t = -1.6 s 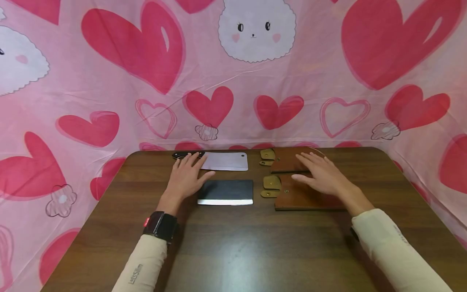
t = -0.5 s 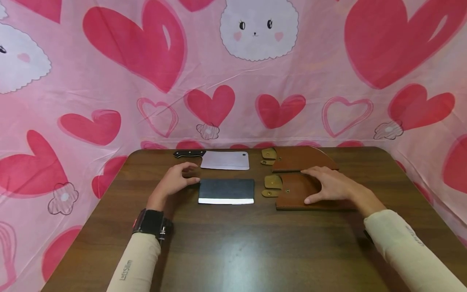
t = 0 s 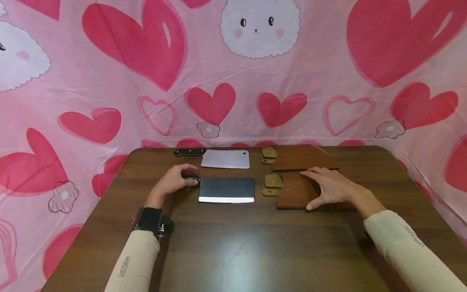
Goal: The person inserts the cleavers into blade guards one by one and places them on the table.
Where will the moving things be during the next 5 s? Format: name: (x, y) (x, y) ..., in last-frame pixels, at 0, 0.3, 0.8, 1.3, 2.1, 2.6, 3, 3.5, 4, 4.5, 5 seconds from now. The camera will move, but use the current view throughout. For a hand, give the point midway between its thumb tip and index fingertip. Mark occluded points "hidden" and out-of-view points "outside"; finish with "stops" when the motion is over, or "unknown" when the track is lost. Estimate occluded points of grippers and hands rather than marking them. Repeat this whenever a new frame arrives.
dark-bladed cleaver with round black handle: (218, 188) (218, 188) (219, 188) (218, 188) (222, 179) (223, 178) (224, 176) (225, 175) stops
rectangular brown leather blade guard: (306, 191) (306, 191) (306, 190) (305, 189) (299, 184) (294, 182) (292, 179) (290, 178) (288, 177) (286, 177) (283, 177)
left hand: (196, 177) (196, 180) (196, 182) (196, 181) (199, 174) (200, 172) (201, 170) (202, 169) (202, 166) stops
right hand: (305, 191) (305, 192) (305, 192) (305, 190) (300, 185) (295, 182) (292, 180) (290, 180) (287, 179) (285, 179) (282, 179)

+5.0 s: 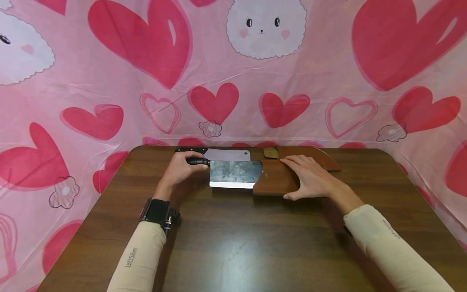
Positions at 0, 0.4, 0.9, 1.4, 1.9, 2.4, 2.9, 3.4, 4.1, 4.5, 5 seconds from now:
rectangular brown leather blade guard: (285, 178) (283, 177) (281, 178) (280, 178) (277, 177) (274, 177) (272, 178) (270, 178) (264, 178) stops
left hand: (204, 163) (205, 163) (206, 163) (207, 163) (209, 162) (211, 162) (213, 162) (214, 162) (217, 163) stops
right hand: (283, 179) (282, 180) (280, 180) (277, 180) (274, 178) (271, 179) (269, 179) (267, 179) (262, 179) stops

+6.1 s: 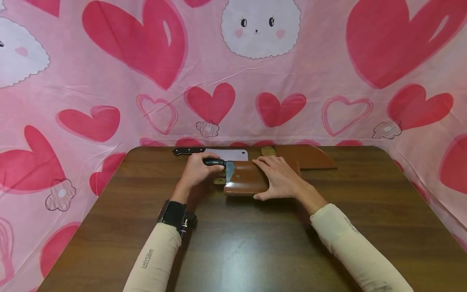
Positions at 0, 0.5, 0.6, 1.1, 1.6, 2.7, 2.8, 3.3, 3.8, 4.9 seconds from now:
dark-bladed cleaver with round black handle: (228, 167) (228, 165) (227, 165) (226, 165) (225, 167) (225, 172) (225, 172) (226, 173) (226, 173) (220, 174)
rectangular brown leather blade guard: (256, 178) (255, 178) (255, 178) (253, 179) (254, 181) (253, 186) (253, 186) (253, 187) (254, 187) (258, 188)
left hand: (221, 164) (223, 164) (223, 164) (226, 165) (226, 167) (225, 175) (225, 175) (225, 175) (225, 175) (212, 158)
right hand: (254, 179) (252, 180) (252, 180) (250, 180) (250, 182) (249, 187) (249, 187) (248, 189) (248, 189) (266, 168)

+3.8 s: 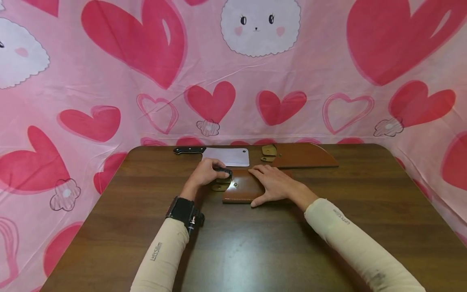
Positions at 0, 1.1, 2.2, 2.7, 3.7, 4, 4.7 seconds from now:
left hand: (226, 174) (213, 157) (198, 151) (193, 148) stops
right hand: (249, 187) (267, 166) (292, 155) (298, 156) stops

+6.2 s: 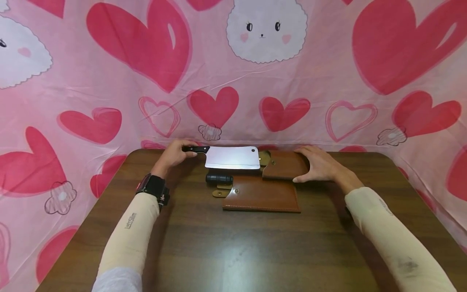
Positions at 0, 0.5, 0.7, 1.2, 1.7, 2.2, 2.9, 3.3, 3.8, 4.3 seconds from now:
silver cleaver with riveted black handle: (224, 156) (225, 157) (226, 159) (226, 161) (227, 161) (230, 163) (232, 161) stops
curved brown leather blade guard: (292, 165) (291, 165) (291, 165) (290, 167) (289, 168) (285, 170) (281, 169) (280, 169) (277, 168) (274, 168)
left hand: (196, 151) (196, 152) (197, 152) (197, 154) (198, 155) (201, 155) (205, 153) (207, 152) stops
right hand: (296, 166) (294, 166) (294, 166) (294, 169) (294, 170) (289, 172) (285, 172) (284, 172) (281, 170) (278, 170)

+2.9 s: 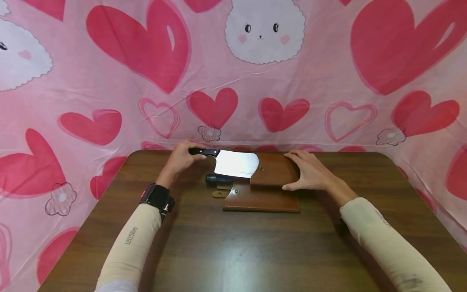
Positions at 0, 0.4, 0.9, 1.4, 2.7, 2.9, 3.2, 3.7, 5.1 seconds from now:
curved brown leather blade guard: (281, 170) (279, 169) (277, 169) (273, 169) (267, 168) (266, 168) (266, 168) stops
left hand: (205, 153) (207, 153) (208, 153) (210, 155) (213, 155) (214, 155) (215, 156) (215, 155) (220, 156)
right hand: (285, 172) (283, 172) (281, 170) (278, 171) (271, 169) (270, 169) (269, 169) (268, 169) (265, 168)

